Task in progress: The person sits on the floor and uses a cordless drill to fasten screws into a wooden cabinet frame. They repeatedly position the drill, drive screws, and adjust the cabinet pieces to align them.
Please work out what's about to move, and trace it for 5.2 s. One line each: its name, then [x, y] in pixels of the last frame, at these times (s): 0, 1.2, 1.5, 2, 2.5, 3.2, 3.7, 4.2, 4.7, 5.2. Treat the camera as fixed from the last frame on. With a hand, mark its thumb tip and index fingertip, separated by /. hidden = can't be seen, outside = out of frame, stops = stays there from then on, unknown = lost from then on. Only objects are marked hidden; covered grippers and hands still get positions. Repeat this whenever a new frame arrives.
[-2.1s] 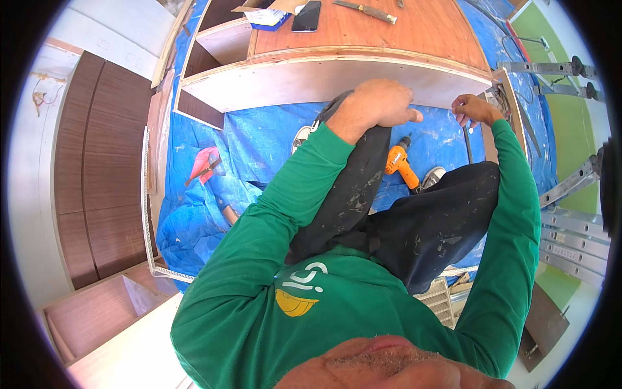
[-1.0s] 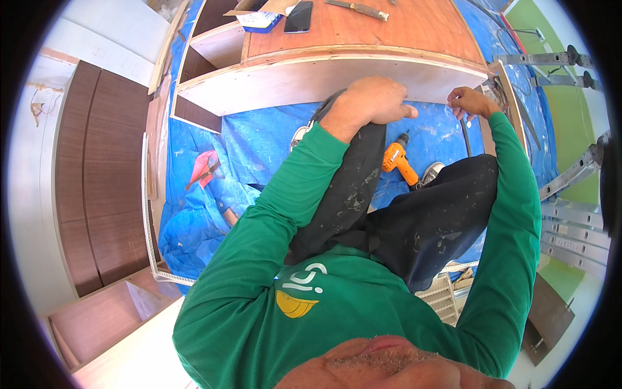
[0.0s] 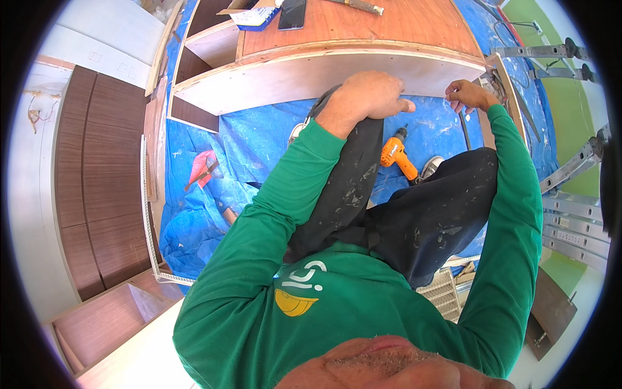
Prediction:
orange cordless drill: [394, 153] [394, 153] [394, 153] [394, 153] [384, 145] [324, 139] [314, 155] [305, 149] [315, 150] [311, 145]
black screw: hidden hidden hidden hidden hidden [273, 63] [302, 122] [306, 123] [317, 117] [314, 111]
left hand: [410, 110]/[394, 93] outside [241, 6]/[237, 6] [255, 0]/[242, 0] [240, 1]/outside [264, 54]/[269, 51] [295, 115]/[300, 115] [302, 118]/[308, 119] [314, 112]/[319, 113] [314, 112]/[321, 115]
right hand: [449, 98]/[449, 99] [453, 115]/[446, 95] [452, 162]/[450, 148] [416, 169]/[420, 155] [397, 163]/[405, 154] [349, 135]/[346, 119] [340, 154]/[334, 141] [334, 156]/[329, 143] [346, 156]/[339, 143] [340, 154]/[336, 143]

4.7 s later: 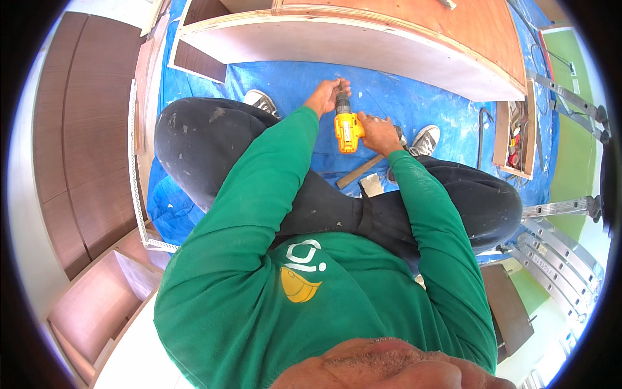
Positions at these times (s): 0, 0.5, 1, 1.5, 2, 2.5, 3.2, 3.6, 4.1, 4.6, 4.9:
orange cordless drill: [347, 130] [343, 122] [338, 109] [338, 107] [336, 103] [338, 100] [339, 97] [344, 117] [341, 128] [341, 123] [327, 120]
black screw: [340, 83] [339, 76] [340, 73] [336, 70] [338, 68] [340, 67] [339, 62] hidden hidden hidden hidden
left hand: [338, 77]/[344, 80] [338, 77]/[345, 82] [339, 73]/[343, 77] [329, 76]/[335, 85] [334, 100]/[342, 115] [334, 97]/[343, 112] [334, 91]/[344, 106] [308, 72]/[307, 80] outside outside [270, 25]/[262, 42]
right hand: [366, 134]/[362, 118] [360, 130]/[358, 117] [359, 123]/[356, 111] [358, 116]/[355, 104] [356, 118]/[354, 105] [356, 115]/[354, 102] [357, 108]/[354, 96] [361, 121]/[356, 109] [355, 128]/[349, 114] [352, 124]/[348, 110] [342, 123]/[338, 104]

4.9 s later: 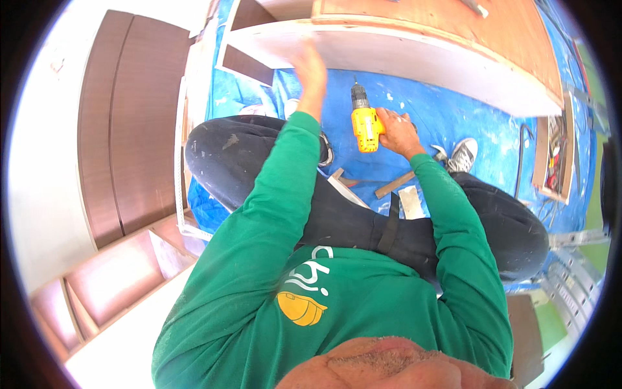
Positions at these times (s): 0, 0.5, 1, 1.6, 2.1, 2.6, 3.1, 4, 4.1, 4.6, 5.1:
orange cordless drill: [365, 126] [358, 120] [359, 132] [360, 137] [361, 139] [358, 130] [338, 133] stops
black screw: hidden [344, 81] [337, 92] hidden hidden hidden hidden hidden hidden hidden hidden
black screw: hidden hidden hidden hidden hidden hidden [309, 86] [317, 89] [317, 90] [319, 89] [323, 84]
left hand: [312, 34]/[306, 51] [357, 75]/[351, 82] [355, 99]/[353, 98] outside outside [280, 29]/[278, 33] [303, 75]/[307, 76] [312, 81]/[317, 85] [313, 82]/[317, 86] [314, 82]/[318, 85] [323, 83]/[330, 85]
right hand: [383, 133]/[380, 114] [366, 118]/[369, 109] [370, 127]/[370, 118] [371, 135]/[371, 127] [373, 137]/[374, 128] [371, 130]/[372, 120] [348, 127]/[347, 119] stops

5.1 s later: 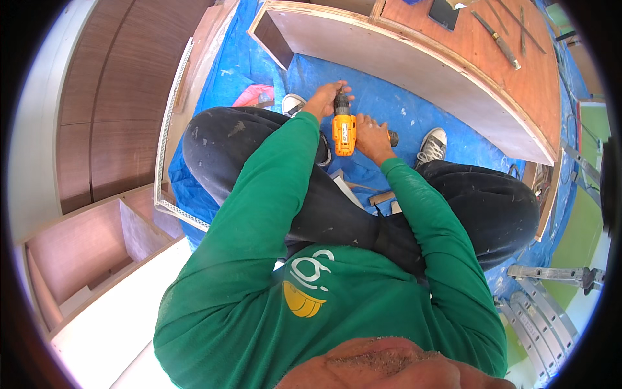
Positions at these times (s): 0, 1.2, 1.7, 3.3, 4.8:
orange cordless drill: [344, 132] [339, 116] [338, 110] [359, 137] [358, 146]
black screw: [340, 82] [348, 71] [348, 72] hidden hidden
left hand: [341, 81]/[347, 85] [345, 74]/[347, 82] [336, 99]/[340, 118] [359, 5]/[358, 9] unknown
right hand: [359, 132]/[362, 122] [355, 120]/[355, 111] [350, 119]/[354, 110] [369, 144]/[372, 132] [368, 150]/[371, 140]

